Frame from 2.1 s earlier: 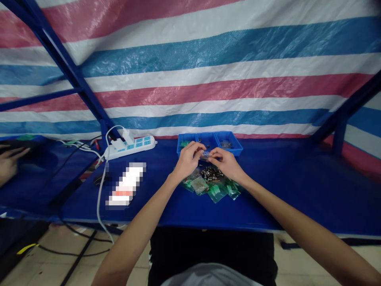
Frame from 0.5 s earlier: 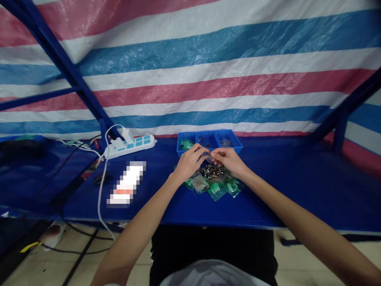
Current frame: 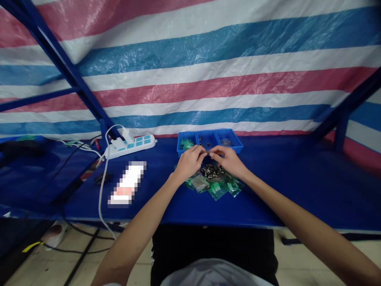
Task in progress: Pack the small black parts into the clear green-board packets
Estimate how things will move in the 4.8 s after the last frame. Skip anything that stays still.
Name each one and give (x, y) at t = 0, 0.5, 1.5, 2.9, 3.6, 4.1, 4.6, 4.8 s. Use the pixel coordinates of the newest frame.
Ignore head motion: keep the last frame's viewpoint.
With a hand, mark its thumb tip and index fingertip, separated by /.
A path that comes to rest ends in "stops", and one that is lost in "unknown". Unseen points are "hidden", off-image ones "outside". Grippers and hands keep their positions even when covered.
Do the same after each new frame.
clear packet of brownish parts: (208, 153) (210, 151) (227, 142) stops
clear packet with green boards: hidden hidden hidden (230, 155) (212, 156) (210, 155) stops
left hand: (206, 154)/(206, 153) (209, 155)/(209, 152) (199, 150)/(202, 148) (206, 158)/(210, 159) (203, 158)/(210, 152) (205, 155)/(210, 153) (209, 158)/(210, 145) (211, 160)/(211, 145)
right hand: (211, 155)/(209, 155) (211, 152)/(212, 156) (230, 142)/(226, 140) (231, 159)/(234, 155) (213, 154)/(218, 158) (215, 155)/(212, 151) (212, 153)/(220, 159) (213, 152)/(220, 159)

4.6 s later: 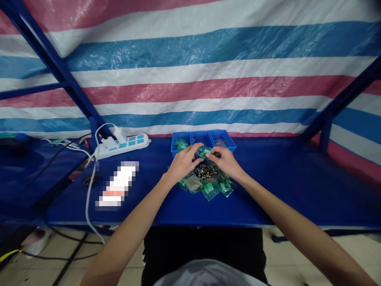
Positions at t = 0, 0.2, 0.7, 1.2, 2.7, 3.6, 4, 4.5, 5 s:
clear packet with green boards: (204, 152) (204, 153) (205, 153) (206, 149) (182, 144) stops
left hand: (202, 158)/(203, 146) (204, 161)/(205, 146) (206, 158)/(201, 160) (205, 157)/(206, 153) (178, 144)/(178, 137) (195, 163)/(201, 163) (199, 157)/(202, 157) (202, 157)/(202, 156) (201, 154)/(204, 150)
right hand: (206, 154)/(214, 160) (206, 153)/(213, 160) (209, 148)/(209, 156) (211, 147)/(208, 153) (205, 161)/(201, 161) (208, 163)/(206, 161) (208, 160)/(204, 160) (205, 159)/(203, 161) (205, 156)/(203, 158)

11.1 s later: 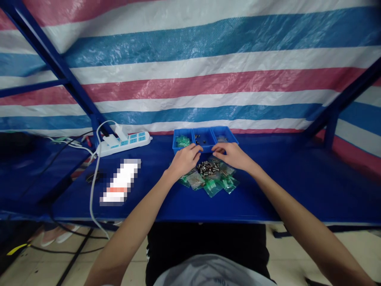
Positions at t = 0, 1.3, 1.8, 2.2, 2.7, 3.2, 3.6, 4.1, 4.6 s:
clear packet of brownish parts: (215, 156) (206, 151) (206, 149) (206, 149) (206, 149) (206, 149) (206, 149) (207, 149) (205, 146)
left hand: (199, 153)/(203, 152) (204, 154)/(205, 154) (203, 153)/(203, 154) (204, 156)/(206, 144) (204, 152)/(206, 149) (203, 150)/(204, 154) (204, 155)/(207, 146) (203, 150)/(205, 150) (206, 154)/(205, 142)

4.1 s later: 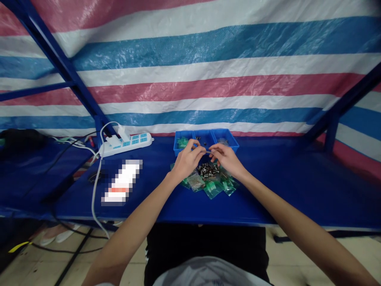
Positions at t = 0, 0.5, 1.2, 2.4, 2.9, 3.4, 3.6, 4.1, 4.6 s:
clear packet of brownish parts: (208, 151) (206, 148) (207, 150) (224, 142) stops
clear packet with green boards: hidden hidden hidden (213, 162) (213, 162) (213, 162) (214, 160) (211, 156) (206, 150)
left hand: (204, 152)/(205, 152) (206, 155)/(206, 145) (205, 151)/(205, 150) (203, 162)/(204, 163) (204, 161)/(204, 162) (203, 160)/(204, 161) (203, 159)/(205, 159) (202, 160)/(210, 149) (205, 153)/(204, 148)
right hand: (210, 151)/(209, 153) (209, 151)/(211, 155) (210, 150)/(208, 152) (218, 161)/(214, 158) (219, 161)/(217, 161) (221, 161)/(219, 162) (221, 157)/(219, 158) (215, 149)/(216, 150) (211, 153)/(209, 150)

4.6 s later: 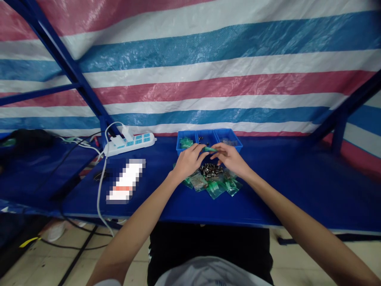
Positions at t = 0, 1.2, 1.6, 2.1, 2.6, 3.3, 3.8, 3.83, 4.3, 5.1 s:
clear packet with green boards: (209, 149) (210, 147) (210, 151) (208, 148) (209, 148) (210, 149) (193, 137) (191, 137) (188, 143) (188, 143)
left hand: (207, 153)/(207, 148) (203, 146)/(204, 149) (204, 152)/(208, 145) (209, 153)/(206, 144) (208, 153)/(208, 149) (210, 155)/(208, 140) (191, 139)/(189, 137) (189, 138)/(186, 136) (193, 146)/(196, 143) (203, 160)/(207, 161)
right hand: (214, 153)/(212, 150) (214, 149)/(213, 149) (214, 148)/(212, 145) (212, 149)/(217, 157) (215, 148)/(213, 153) (216, 147)/(215, 145) (212, 154)/(210, 152) (212, 155)/(210, 154) (213, 163)/(210, 165) (212, 161)/(209, 164)

